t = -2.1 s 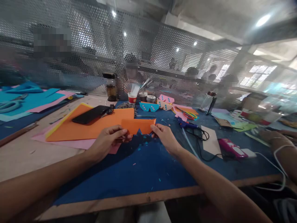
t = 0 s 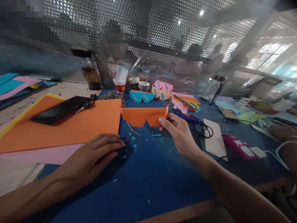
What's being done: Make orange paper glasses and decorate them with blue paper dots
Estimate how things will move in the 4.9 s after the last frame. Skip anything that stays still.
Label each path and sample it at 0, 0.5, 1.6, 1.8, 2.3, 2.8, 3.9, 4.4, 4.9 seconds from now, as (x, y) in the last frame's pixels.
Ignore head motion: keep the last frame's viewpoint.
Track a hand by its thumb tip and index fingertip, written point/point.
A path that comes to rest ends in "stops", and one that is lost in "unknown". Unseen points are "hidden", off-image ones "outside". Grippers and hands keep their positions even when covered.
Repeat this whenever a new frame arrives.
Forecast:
left hand: (115, 152)/(127, 146) (122, 144)/(131, 143) (118, 132)/(122, 131) (119, 132)/(121, 132) (122, 139)/(130, 137) (123, 147)/(133, 146) (116, 147)/(132, 146) (120, 135)/(123, 127) (120, 130)/(122, 127)

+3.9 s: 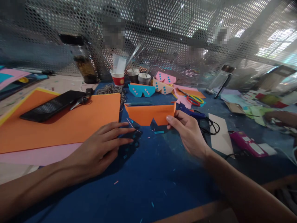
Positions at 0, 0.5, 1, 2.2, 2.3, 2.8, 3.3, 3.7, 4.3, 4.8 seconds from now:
orange paper glasses: (151, 114) (151, 114) (149, 116) (148, 117) (147, 117) (144, 121) (140, 125) (139, 128) (139, 129) (137, 128)
left hand: (116, 146)/(133, 144) (119, 133)/(123, 125) (120, 128)/(122, 124) (120, 131)/(123, 129) (120, 130)/(123, 129) (121, 130)/(123, 126) (120, 128)/(121, 124) (115, 122)/(117, 124) (117, 130)/(118, 135) (117, 132)/(117, 136)
right hand: (166, 116)/(166, 121) (166, 116)/(166, 122) (164, 117)/(165, 125) (161, 119)/(163, 125) (161, 119)/(162, 125) (159, 121)/(158, 125) (154, 129)/(154, 130) (153, 133)/(150, 132) (154, 130)/(152, 125) (157, 125)/(157, 117)

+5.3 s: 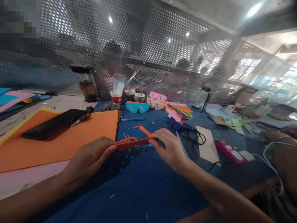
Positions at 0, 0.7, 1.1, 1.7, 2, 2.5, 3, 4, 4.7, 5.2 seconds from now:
left hand: (115, 147)/(117, 149) (115, 145)/(116, 150) (114, 145)/(116, 151) (115, 143)/(116, 149) (113, 146)/(116, 150) (113, 146)/(116, 151) (115, 143)/(115, 140) (116, 143)/(115, 141) (115, 145)/(115, 145) (117, 141)/(116, 137)
right hand: (150, 139)/(150, 139) (148, 144)/(148, 146) (148, 146)/(149, 151) (147, 145)/(147, 147) (148, 147)/(148, 153) (148, 147)/(151, 154) (147, 144)/(146, 145) (148, 142)/(148, 143) (148, 144)/(149, 148) (147, 142)/(148, 142)

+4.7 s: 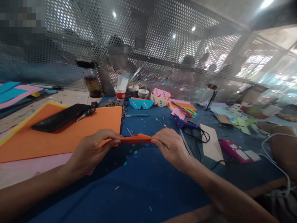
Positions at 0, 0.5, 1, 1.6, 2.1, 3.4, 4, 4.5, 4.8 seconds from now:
left hand: (119, 140)/(119, 140) (121, 136)/(120, 132) (122, 136)/(123, 129) (124, 136)/(124, 129) (124, 136)/(124, 128) (123, 132)/(125, 128) (123, 133)/(124, 128) stops
right hand: (152, 140)/(152, 144) (151, 138)/(152, 137) (151, 137)/(152, 136) (151, 137)/(153, 134) (152, 136)/(153, 131) (156, 134)/(154, 130) (157, 134)/(154, 129) (156, 134)/(152, 129) (156, 135)/(151, 130)

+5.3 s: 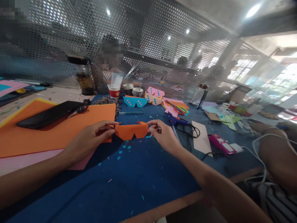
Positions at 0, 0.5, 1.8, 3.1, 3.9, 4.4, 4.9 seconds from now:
blue hot glue gun: (177, 121) (177, 121) (184, 109) (160, 118) (158, 121) stops
right hand: (150, 129)/(147, 125) (175, 107)/(172, 105) (183, 114)/(184, 108) (155, 127)/(154, 125) (152, 131)/(153, 131) (153, 133)/(153, 131) (152, 135)/(153, 130)

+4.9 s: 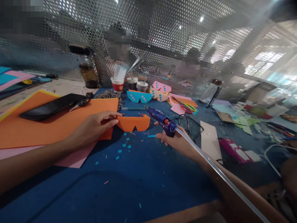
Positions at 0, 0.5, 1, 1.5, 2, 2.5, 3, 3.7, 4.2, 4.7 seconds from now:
orange paper glasses: (134, 123) (134, 123) (134, 123) (134, 123) (134, 123) (134, 123) (134, 123) (133, 123) (132, 120) (129, 119)
blue hot glue gun: (162, 120) (163, 119) (169, 115) (166, 117) (164, 119) (164, 119) (164, 119) (165, 116) (163, 122) (160, 125)
left hand: (119, 120)/(121, 117) (119, 120)/(122, 116) (119, 120)/(122, 116) (120, 120)/(123, 116) (120, 120)/(122, 116) (119, 120)/(123, 117) (118, 120)/(122, 115) (118, 119)/(121, 117) (116, 117)/(117, 115) (114, 116)/(114, 113)
right hand: (154, 136)/(157, 130) (156, 137)/(157, 133) (157, 133)/(156, 123) (156, 134)/(156, 125) (155, 137)/(156, 129) (154, 138)/(156, 129) (155, 138)/(156, 129) (157, 132)/(159, 124) (164, 131)/(165, 120) (169, 134)/(163, 122)

